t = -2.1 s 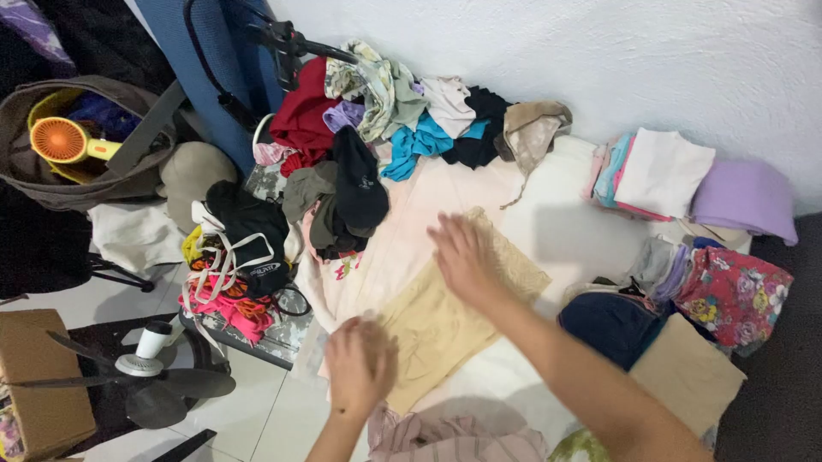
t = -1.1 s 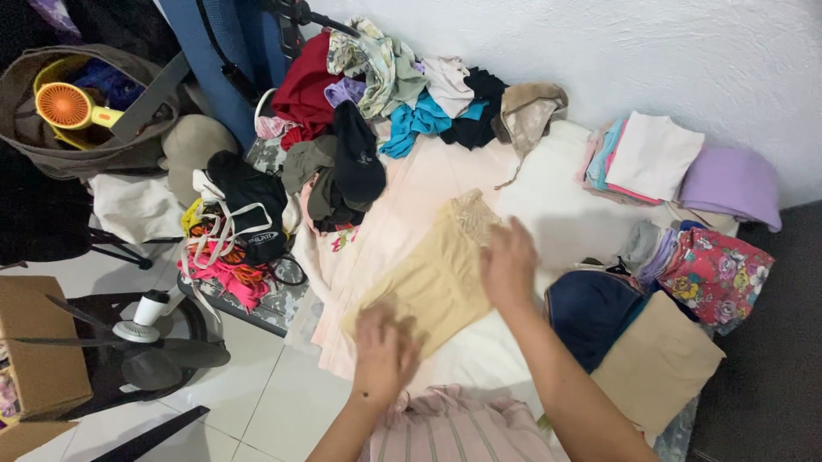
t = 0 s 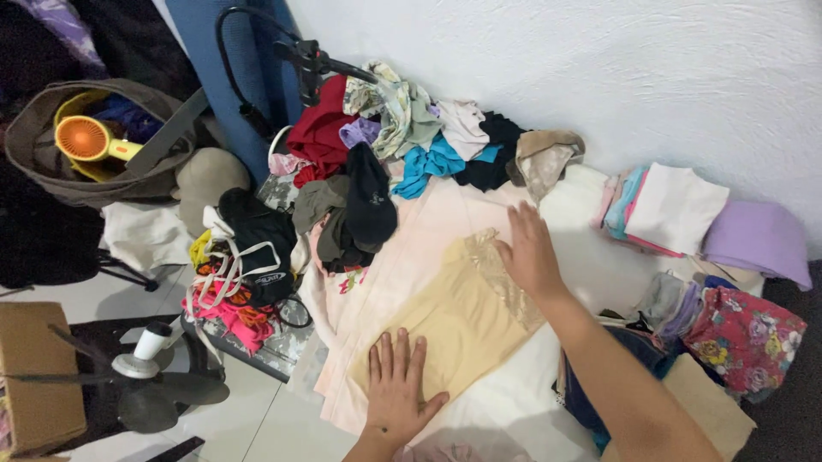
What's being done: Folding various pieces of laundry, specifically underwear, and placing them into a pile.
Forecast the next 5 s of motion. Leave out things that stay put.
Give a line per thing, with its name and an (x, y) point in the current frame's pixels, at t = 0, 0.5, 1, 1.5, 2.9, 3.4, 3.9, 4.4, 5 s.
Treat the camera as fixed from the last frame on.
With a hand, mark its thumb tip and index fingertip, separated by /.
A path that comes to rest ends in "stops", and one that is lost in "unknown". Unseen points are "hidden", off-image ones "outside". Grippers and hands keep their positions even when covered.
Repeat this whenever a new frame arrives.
beige lace-trimmed shorts: (450, 321) (463, 341) (461, 333) (489, 206) (452, 298) (449, 309) (451, 311) (448, 305) (454, 296)
left hand: (445, 392)/(416, 337) (474, 287)/(473, 273) (449, 272)/(455, 262) (451, 201)/(452, 193) (395, 351)/(408, 353) (405, 371)/(403, 369) (405, 358)/(423, 349) (409, 354)/(417, 340) (416, 341)/(416, 322)
right hand: (490, 245)/(510, 208) (524, 333)/(523, 333) (475, 324)/(465, 290) (533, 217)/(531, 187) (416, 383)/(418, 351) (445, 381)/(440, 356) (416, 372)/(422, 356) (416, 382)/(421, 366) (481, 353)/(475, 338)

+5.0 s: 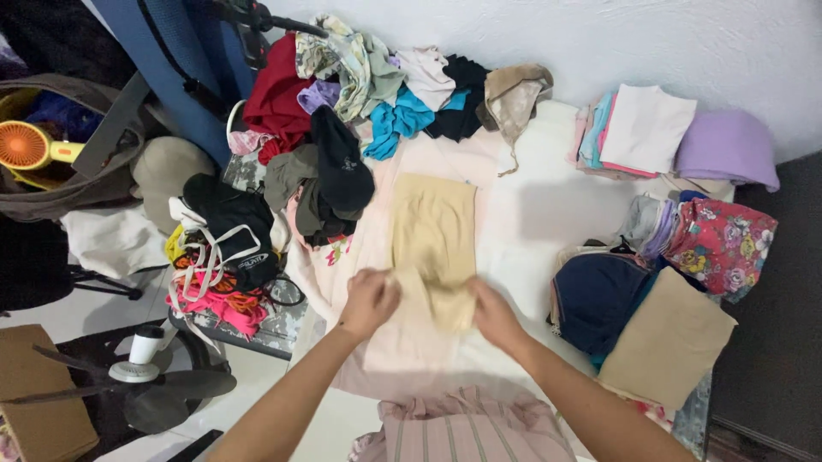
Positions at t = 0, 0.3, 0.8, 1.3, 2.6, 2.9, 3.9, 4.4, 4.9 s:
beige lace-trimmed shorts: (434, 250) (432, 238) (427, 251) (434, 244) (427, 254) (435, 258) (589, 316) (679, 339) (674, 334)
left hand: (403, 300)/(400, 281) (394, 271)/(379, 259) (396, 305)/(398, 278) (402, 229)/(380, 210) (383, 271)/(362, 262) (401, 231)/(378, 238) (617, 265)/(612, 226) (539, 268)/(540, 233) (487, 232)/(482, 208)
right hand: (469, 302)/(461, 289) (461, 283)/(477, 266) (476, 309)/(466, 292) (471, 236)/(482, 227) (410, 286)/(400, 245) (407, 291)/(400, 250) (617, 308)/(621, 292) (735, 318)/(799, 324) (666, 299)/(672, 280)

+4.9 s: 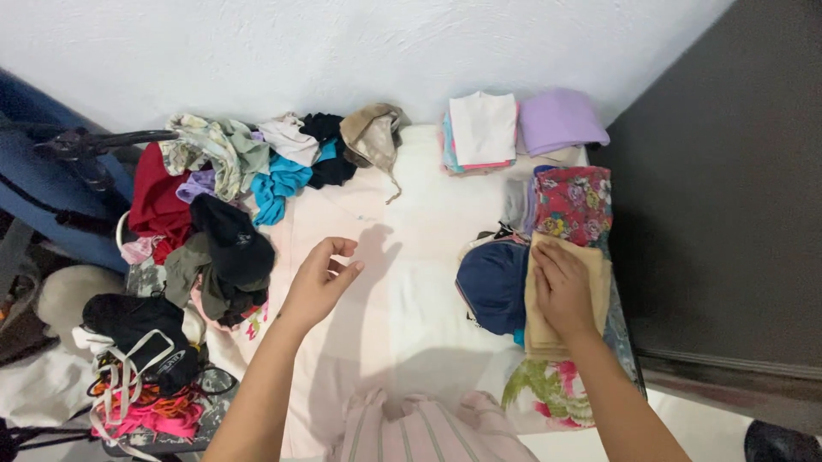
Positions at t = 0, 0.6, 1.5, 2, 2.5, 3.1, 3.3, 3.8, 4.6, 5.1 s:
beige lace-trimmed shorts: (560, 295) (583, 284) stops
white underwear: (288, 137) (288, 137) (357, 323) (385, 254) (397, 276) (338, 259) (344, 270) (349, 268) (302, 245) (315, 213)
left hand: (359, 267)/(351, 247) (292, 298)/(281, 282) (341, 288)/(340, 248) (329, 286)/(330, 283) (215, 334)/(221, 336) (292, 265)/(302, 251) (302, 290)/(302, 289) (330, 306)/(296, 298) (62, 278)/(47, 282) (96, 286)/(67, 264)
right hand: (537, 269)/(534, 251) (362, 198)/(353, 191) (352, 296)/(347, 292) (403, 269)/(389, 235) (535, 217)/(531, 236) (377, 245)/(352, 267) (356, 252)/(339, 256) (370, 255)/(327, 267) (420, 266)/(427, 249) (441, 201)/(448, 186)

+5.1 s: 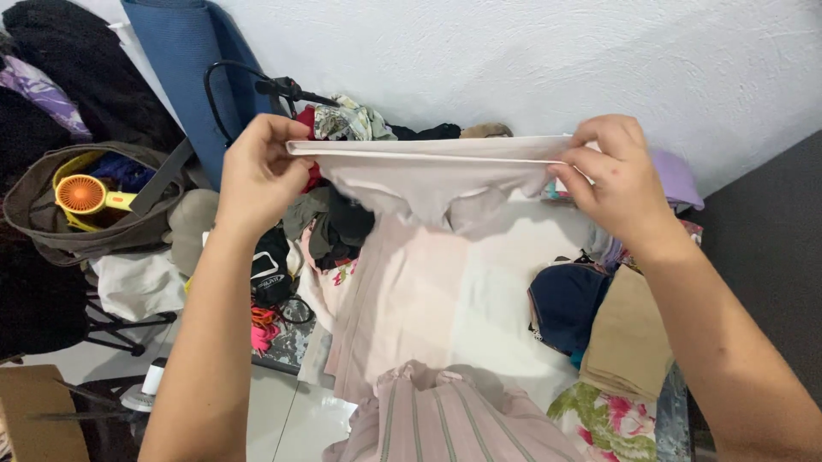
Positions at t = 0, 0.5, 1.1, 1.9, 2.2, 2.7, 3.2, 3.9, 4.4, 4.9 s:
white underwear: (430, 180) (432, 235) (421, 294) (413, 274) (409, 269) (407, 267) (413, 273) (416, 273) (419, 272) (434, 268)
left hand: (306, 157)/(303, 135) (289, 242)/(287, 224) (355, 263)/(355, 255) (396, 330)/(393, 324) (393, 265)/(387, 264) (366, 258)/(360, 256) (339, 287)/(330, 291) (348, 284)/(336, 285) (362, 287)/(351, 290) (399, 280)/(402, 273)
right hand: (551, 171)/(559, 162) (568, 225)/(574, 219) (486, 254)/(489, 249) (437, 316)/(433, 310) (433, 259)/(432, 257) (426, 258)/(423, 244) (381, 308)/(377, 272) (379, 308)/(376, 270) (364, 299)/(375, 271) (427, 271)/(423, 267)

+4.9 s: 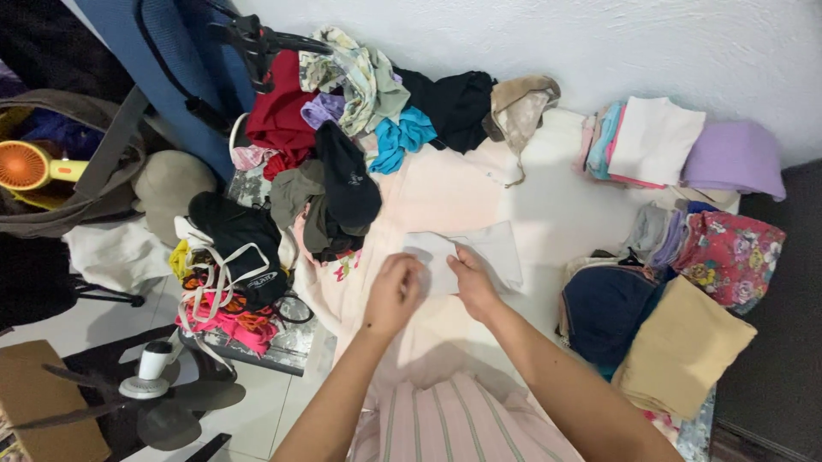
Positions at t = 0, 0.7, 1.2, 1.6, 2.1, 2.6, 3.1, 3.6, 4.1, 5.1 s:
white underwear: (459, 259) (478, 260) (464, 257) (441, 258) (460, 246) (535, 227) (620, 219) (676, 147) (652, 132) (682, 132)
left hand: (418, 282)/(420, 272) (453, 278)/(456, 242) (431, 277)/(420, 247) (409, 263)/(406, 260) (458, 271)/(450, 263) (479, 224)/(505, 227) (581, 185)/(571, 175) (634, 111)/(624, 121) (607, 169)/(599, 178) (436, 151)/(423, 130)
right hand: (449, 258)/(443, 250) (506, 261)/(513, 242) (492, 255)/(497, 244) (436, 274)/(444, 253) (450, 249)/(448, 247) (548, 213)/(527, 202) (614, 222)/(600, 211) (675, 171)/(669, 163) (643, 114)/(640, 100) (607, 141)/(624, 109)

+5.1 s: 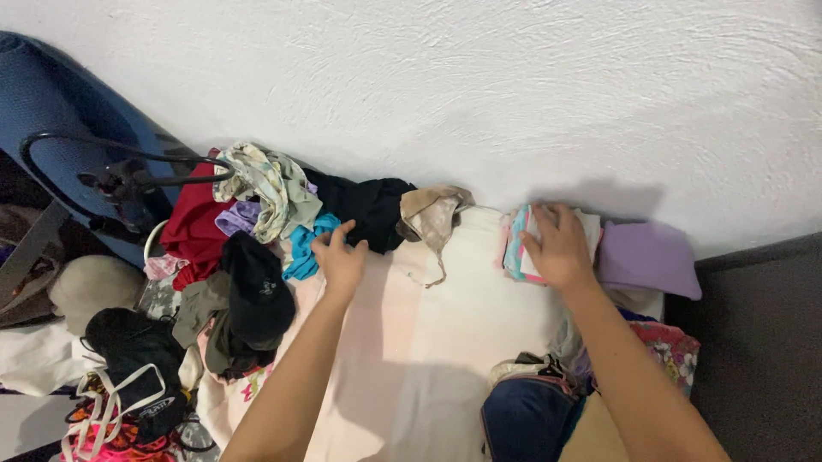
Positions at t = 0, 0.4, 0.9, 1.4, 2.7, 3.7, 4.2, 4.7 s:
black underwear: (363, 209) (375, 242) (345, 356) (351, 366) (367, 421) outside outside outside
turquoise underwear: (308, 246) (341, 269) (380, 213) (380, 213) (295, 312) outside stops
left hand: (362, 243)/(348, 224) (372, 282)/(377, 256) (234, 403)/(249, 380) (289, 369)/(282, 356) (282, 290)/(271, 281) outside outside outside
right hand: (524, 236)/(537, 205) (482, 258)/(472, 256) (450, 290)/(426, 256) (451, 332)/(463, 307) (406, 417)/(405, 406) outside outside/(505, 458) outside

